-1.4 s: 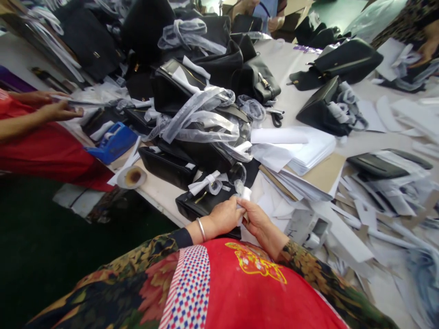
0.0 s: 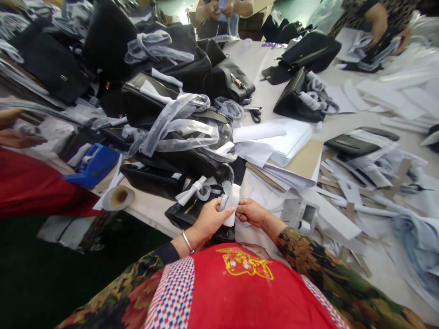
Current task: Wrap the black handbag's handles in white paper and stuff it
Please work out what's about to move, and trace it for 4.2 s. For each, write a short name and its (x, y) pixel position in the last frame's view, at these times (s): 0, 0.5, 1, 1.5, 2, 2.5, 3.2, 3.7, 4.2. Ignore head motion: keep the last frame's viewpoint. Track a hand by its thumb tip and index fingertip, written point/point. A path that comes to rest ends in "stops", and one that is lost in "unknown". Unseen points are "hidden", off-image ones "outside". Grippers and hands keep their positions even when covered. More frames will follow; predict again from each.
small black handbag with wrapped handles: (199, 215) (202, 212) (211, 209) (223, 207) (197, 224) (198, 224) (197, 221) stops
right hand: (232, 210)/(234, 212) (230, 199)/(232, 206) (255, 189)/(240, 192) (246, 194)/(246, 205) (233, 207)/(236, 209) (233, 208)/(236, 209) (232, 206)/(231, 202) (235, 210)/(231, 213) (230, 211)/(232, 215)

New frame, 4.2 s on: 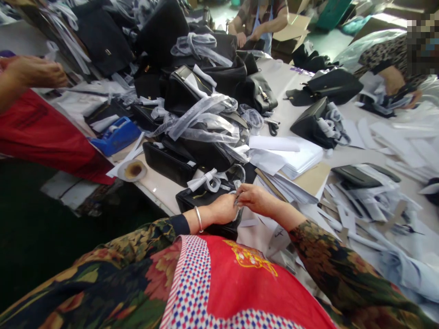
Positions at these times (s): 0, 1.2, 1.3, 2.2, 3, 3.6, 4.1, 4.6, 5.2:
small black handbag with wrapped handles: (206, 205) (206, 204) (207, 204) (208, 203) (210, 203) (212, 200) (215, 201) (214, 202) (210, 205)
white paper handle wrap: (237, 192) (237, 195) (238, 195) (239, 196) (243, 198) stops
right hand: (238, 204)/(239, 208) (236, 198)/(240, 203) (238, 199)/(237, 204) (244, 210)/(237, 207) (256, 208)/(249, 197) (330, 262)/(323, 257) (302, 265)/(298, 266) (284, 279)/(284, 288) (242, 201)/(242, 210)

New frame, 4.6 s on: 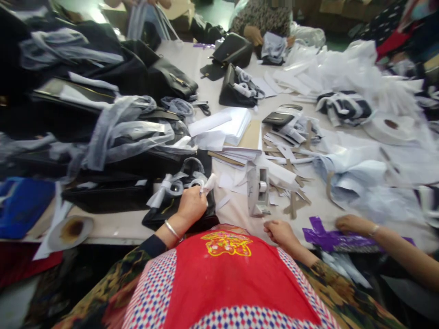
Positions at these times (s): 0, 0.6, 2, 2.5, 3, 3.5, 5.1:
right hand: (264, 226)/(267, 232) (202, 190)/(205, 198) (209, 191)/(207, 197) (210, 192)/(213, 187) (209, 190)/(213, 189) (205, 189)/(210, 194) (202, 190)/(210, 198)

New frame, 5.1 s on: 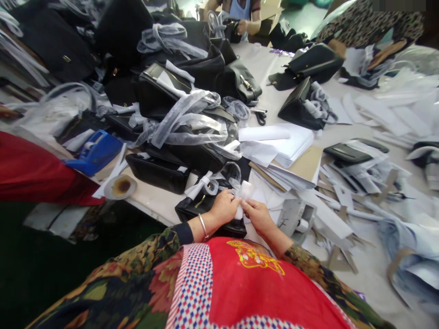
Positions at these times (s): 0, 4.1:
left hand: (238, 198)/(237, 206) (221, 194)/(219, 195)
right hand: (241, 201)/(244, 212) (251, 212)/(250, 216)

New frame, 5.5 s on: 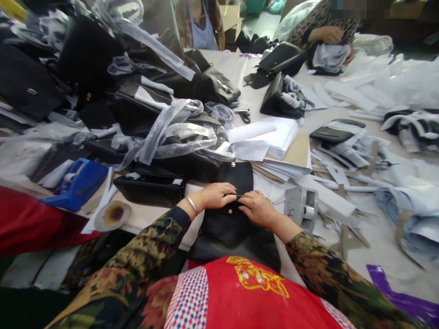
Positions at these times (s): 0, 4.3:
black handbag with open flap: (234, 219) (235, 156)
left hand: (235, 200)/(235, 201) (255, 202)/(248, 175)
right hand: (240, 207)/(237, 205) (265, 209)/(257, 205)

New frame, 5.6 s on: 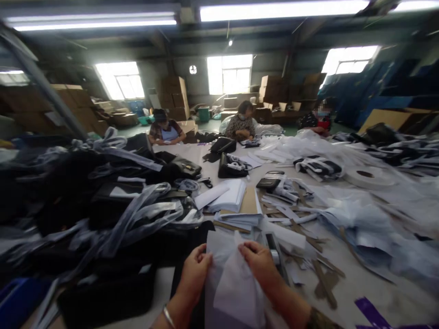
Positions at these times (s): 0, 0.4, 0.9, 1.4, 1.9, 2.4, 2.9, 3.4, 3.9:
thin white paper sheet: (237, 283) (252, 230) (232, 189) (230, 197) (228, 196) (229, 196) (232, 202) stops
thin white paper sheet: (219, 270) (216, 265) (219, 230) (219, 230) (219, 230) (219, 230) (219, 230) (219, 230) (224, 269)
folded white paper strip: (211, 195) (211, 195) (211, 195) (211, 195) (202, 194) (207, 177) (215, 191) (216, 195) (216, 195)
left hand: (214, 253)/(208, 246) (189, 259)/(190, 256) (207, 218)/(205, 216) (193, 236)/(194, 228) (209, 206)/(210, 196) (200, 195)/(202, 184) (214, 207)/(215, 201) (206, 257)/(199, 242) (201, 260)/(208, 265)
right hand: (239, 247)/(240, 254) (256, 201)/(256, 204) (218, 195)/(217, 195) (217, 210)/(216, 205) (217, 209)/(216, 207) (217, 208)/(216, 207) (223, 215)/(220, 212) (241, 287)/(225, 258) (215, 272)/(214, 273)

